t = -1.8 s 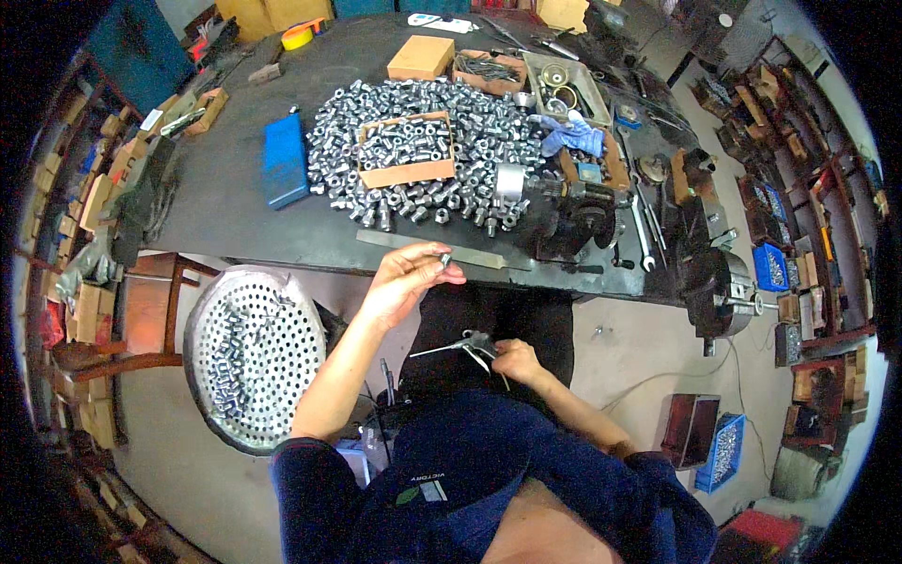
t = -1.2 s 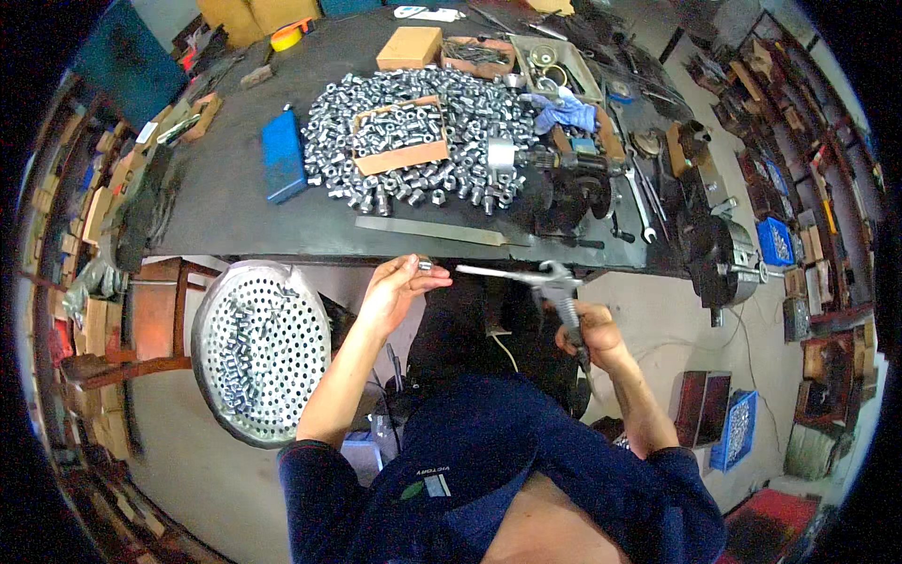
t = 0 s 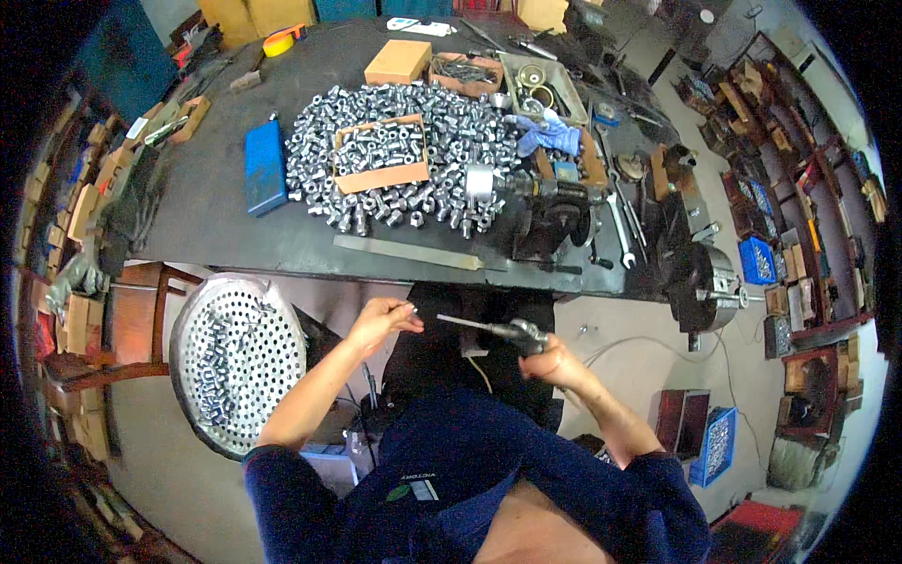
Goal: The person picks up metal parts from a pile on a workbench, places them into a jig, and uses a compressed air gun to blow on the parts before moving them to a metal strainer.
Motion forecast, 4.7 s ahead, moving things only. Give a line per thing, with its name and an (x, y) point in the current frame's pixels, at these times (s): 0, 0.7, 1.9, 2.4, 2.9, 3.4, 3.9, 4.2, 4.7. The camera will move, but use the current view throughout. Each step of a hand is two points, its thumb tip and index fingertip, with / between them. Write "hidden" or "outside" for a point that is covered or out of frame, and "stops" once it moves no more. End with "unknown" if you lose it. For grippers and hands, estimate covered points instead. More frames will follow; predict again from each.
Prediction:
compressed air gun: (519, 334) (447, 351) stops
black jig crank handle: (589, 264) (589, 287) (637, 218) (635, 217) (617, 182) (618, 255) (601, 229) (626, 198) (602, 248)
small metal fitting: (411, 310) (466, 182) (472, 184) (470, 183) (469, 183) (471, 182) (465, 181) (462, 180) (344, 125)
left hand: (415, 305)/(421, 313) (462, 186)/(464, 179) (467, 181)/(471, 177) (467, 182)/(471, 179) (467, 177)/(462, 190) (469, 171)/(459, 187) (471, 168)/(462, 188) (460, 170)/(456, 195) (353, 127)/(344, 130)
right hand: (523, 367)/(520, 362) (622, 282)/(612, 286) (655, 212)/(652, 215) (654, 210)/(650, 217) (629, 167)/(624, 171) (643, 231)/(639, 237) (617, 215)/(613, 214) (649, 188)/(645, 191) (624, 232)/(619, 238)

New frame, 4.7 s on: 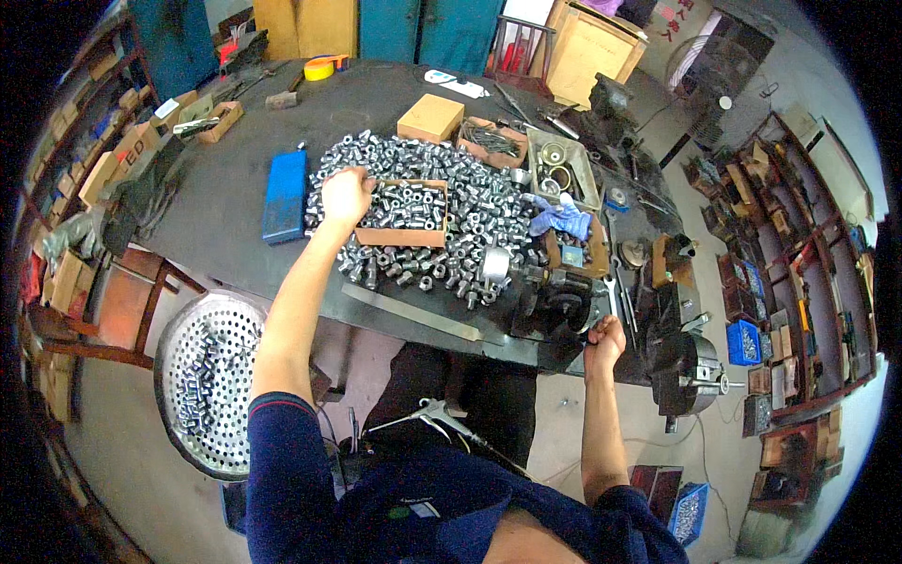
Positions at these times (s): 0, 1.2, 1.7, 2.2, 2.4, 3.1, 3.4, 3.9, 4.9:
black jig crank handle: (592, 333) (594, 337) (593, 339) (602, 342) (629, 308) (598, 338) (615, 289) (599, 321) (599, 343)
small metal fitting: hidden (222, 325) (475, 257) (481, 261) (481, 259) (479, 263) (492, 257) (480, 253) hidden
left hand: (376, 183)/(367, 183) (233, 329)/(227, 323) (470, 258)/(474, 254) (479, 264)/(483, 258) (477, 258)/(478, 259) (480, 250)/(468, 267) (485, 247)/(470, 261) (473, 248)/(464, 263) (204, 333)/(204, 324)
right hand: (614, 318)/(608, 323) (614, 321)/(612, 322) (616, 324)/(611, 326) (631, 323)/(623, 330) (650, 292)/(644, 301) (618, 318)/(612, 322) (612, 273)/(609, 276) (613, 303)/(607, 308) (620, 325)/(616, 325)

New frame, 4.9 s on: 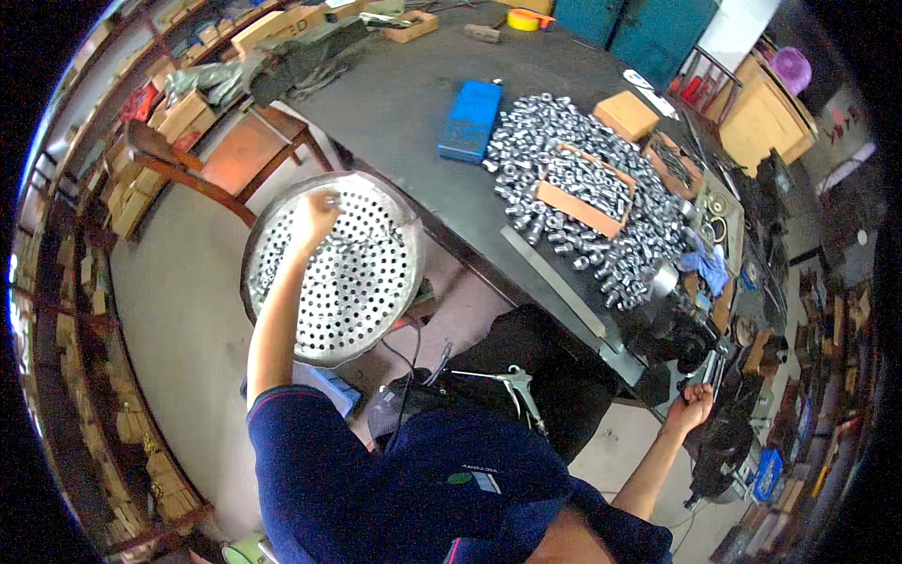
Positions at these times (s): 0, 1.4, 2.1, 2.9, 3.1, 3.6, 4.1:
black jig crank handle: (684, 393) (679, 391) (725, 347) (709, 344) (724, 360) (679, 378) (681, 385)
small metal fitting: (334, 202) (647, 263) (646, 267) (648, 265) (645, 263) (598, 171) hidden
left hand: (333, 207)/(336, 199) (645, 263)/(647, 261) (645, 258)/(630, 270) (653, 256)/(636, 268) (647, 253)/(632, 271) (602, 175)/(592, 173) (434, 364)/(432, 361)
right hand: (708, 387)/(705, 385) (709, 389)/(702, 387) (750, 333)/(746, 334) (727, 335)/(721, 336) (753, 357)/(746, 359) (704, 380)/(700, 371) (590, 475)/(585, 473)

